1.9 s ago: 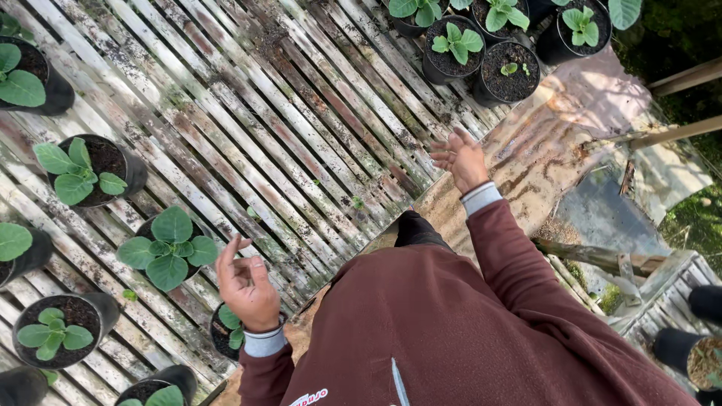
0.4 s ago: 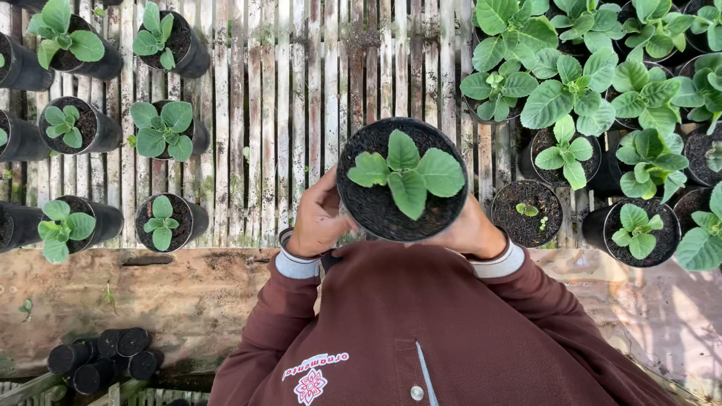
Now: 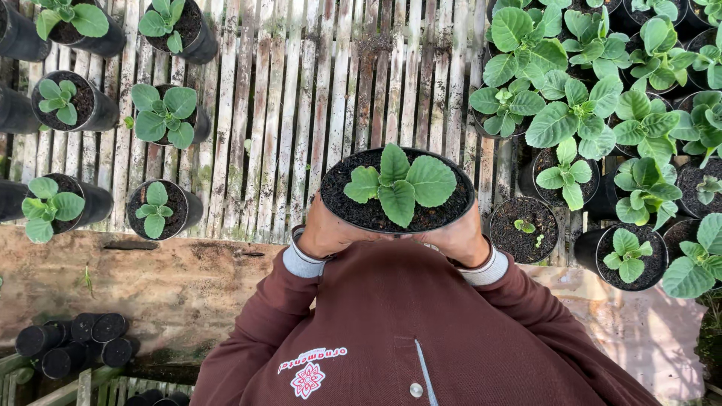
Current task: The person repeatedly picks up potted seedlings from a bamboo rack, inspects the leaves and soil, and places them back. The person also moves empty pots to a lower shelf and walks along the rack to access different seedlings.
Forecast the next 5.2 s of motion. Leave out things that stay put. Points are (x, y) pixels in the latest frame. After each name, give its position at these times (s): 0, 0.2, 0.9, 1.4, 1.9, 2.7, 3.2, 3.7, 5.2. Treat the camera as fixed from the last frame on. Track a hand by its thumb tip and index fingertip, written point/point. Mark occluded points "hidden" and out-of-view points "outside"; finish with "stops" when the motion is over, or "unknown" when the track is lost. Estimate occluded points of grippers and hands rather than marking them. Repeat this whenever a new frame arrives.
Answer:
black pot with small seedling: (397, 192) (409, 167) (394, 199) (376, 188) (371, 188) (370, 136) outside outside outside
left hand: (389, 243)/(380, 182) (396, 220)/(377, 154) (382, 245)/(375, 174) (369, 216)/(352, 159) (358, 218)/(357, 174) (283, 140)/(256, 119) (281, 137)/(255, 117) (288, 143)/(262, 122) (306, 175)/(277, 152)
right hand: (400, 241)/(414, 174) (406, 230)/(417, 167) (405, 236)/(415, 170) (415, 191)/(404, 167) (423, 190)/(387, 164) (405, 137)/(396, 132) outside outside (523, 144)/(510, 139)

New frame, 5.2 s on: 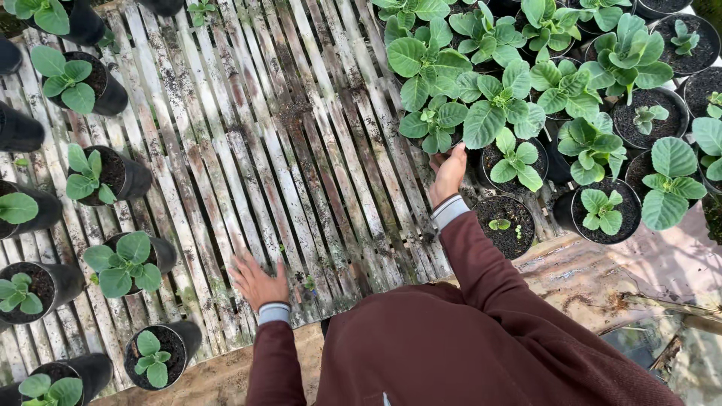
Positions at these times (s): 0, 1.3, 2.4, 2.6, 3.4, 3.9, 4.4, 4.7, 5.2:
black pot with four-leaf seedling: (435, 127) (375, 223) (365, 239) (365, 239) (366, 226) stops
left hand: (277, 259)/(241, 251) (361, 283)/(344, 262) (349, 267)/(328, 250) (347, 268)/(327, 253) (355, 260)/(359, 265) (381, 244)/(374, 237) (361, 231)/(355, 228) stops
right hand: (462, 146)/(449, 145) (358, 199)/(347, 203) (386, 249)/(384, 245) (394, 249)/(394, 245) (401, 210)/(388, 200) (398, 233)/(392, 224) (386, 234)/(380, 226) (376, 265)/(371, 229) (379, 255)/(369, 227)

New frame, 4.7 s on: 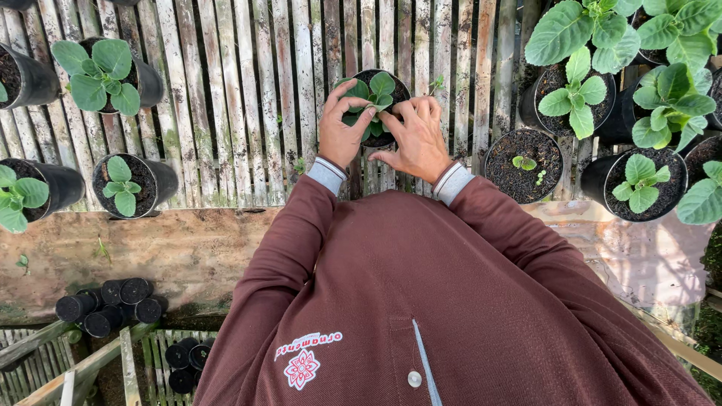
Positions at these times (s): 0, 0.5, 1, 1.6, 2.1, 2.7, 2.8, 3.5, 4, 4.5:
black pot with four-leaf seedling: (375, 107) (375, 107) (375, 107) (375, 107) (375, 107) (374, 109) (381, 117) (378, 129) (353, 121) (374, 129)
left hand: (372, 111)/(367, 105) (374, 113)/(369, 107) (373, 111)/(368, 106) (366, 112)/(360, 106) (328, 130)/(329, 127) (339, 123)/(349, 120) (336, 124)/(344, 123) (376, 196)/(350, 118) (364, 201)/(338, 110) (369, 186)/(336, 105)
right hand: (375, 157)/(382, 113) (380, 151)/(380, 113) (380, 151)/(378, 111) (379, 141)/(384, 117) outside (417, 162)/(441, 102) (410, 175)/(435, 89) (393, 190)/(398, 109) (384, 192)/(389, 102) (387, 185)/(390, 125)

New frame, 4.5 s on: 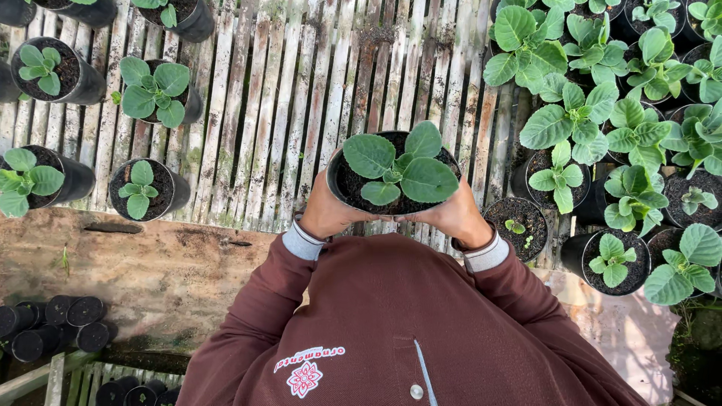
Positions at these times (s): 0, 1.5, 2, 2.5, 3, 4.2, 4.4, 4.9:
black pot with four-leaf seedling: (395, 173) (377, 174) (376, 174) (377, 176) (377, 176) (344, 40) outside outside
left hand: (386, 218)/(368, 147) (372, 191)/(361, 171) (363, 185)/(357, 170) (356, 187)/(349, 154) (365, 189)/(339, 149) (291, 142)/(264, 117) stops
right hand: (398, 222)/(408, 171) (393, 188)/(386, 175) (402, 183)/(400, 151) (412, 181)/(398, 160) (395, 212)/(388, 196) (373, 50)/(367, 50) outside outside

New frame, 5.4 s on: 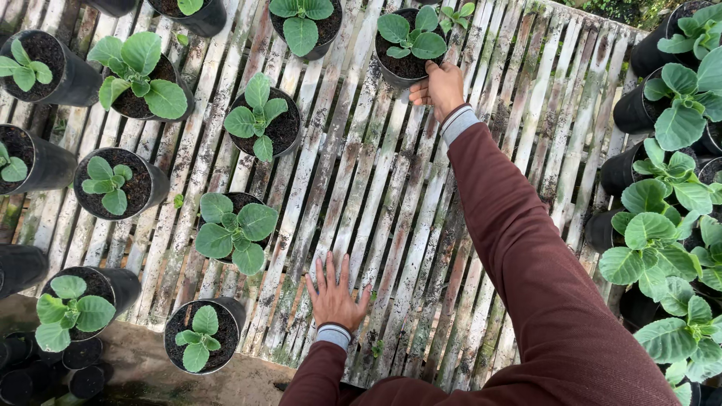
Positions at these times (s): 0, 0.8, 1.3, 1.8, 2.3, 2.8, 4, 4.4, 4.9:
black pot with large leafy seedling: (645, 248) (645, 248) (645, 248) (645, 248) (645, 248) (645, 248) (523, 317) (443, 376) (446, 364)
left hand: (366, 286)/(343, 255) (367, 285)/(344, 254) (366, 286)/(342, 254) (366, 285)/(341, 253) (366, 283)/(342, 252) (372, 288)/(346, 256) (376, 383)/(369, 350) (397, 365)/(403, 333) (400, 355)/(395, 326)
right hand: (431, 60)/(426, 64) (436, 75)/(440, 71) (345, 49)/(346, 46) (340, 29)/(338, 34) (390, 170)/(381, 166) (558, 276)/(566, 267) (560, 308)/(548, 304) (467, 339)/(461, 331) (521, 371)/(512, 362)

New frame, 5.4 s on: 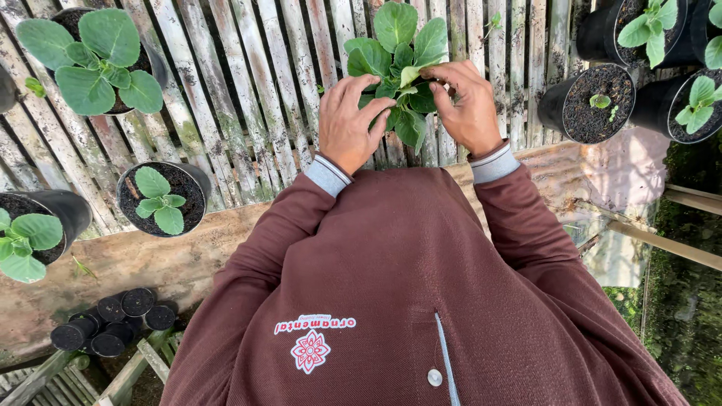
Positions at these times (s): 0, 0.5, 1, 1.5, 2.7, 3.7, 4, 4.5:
left hand: (386, 116)/(387, 104) (384, 97)/(378, 88) (405, 111)/(398, 89) (405, 80)/(400, 73) (401, 78)/(396, 73) (404, 82)/(400, 72) (365, 72)/(353, 52) (352, 96)/(342, 83)
right hand: (435, 88)/(428, 76) (422, 109)/(417, 98) (419, 110)/(419, 95) (428, 113)/(409, 92) (406, 136)/(402, 89) (426, 109)/(412, 96) (430, 110)/(417, 94) (427, 122)/(442, 91)

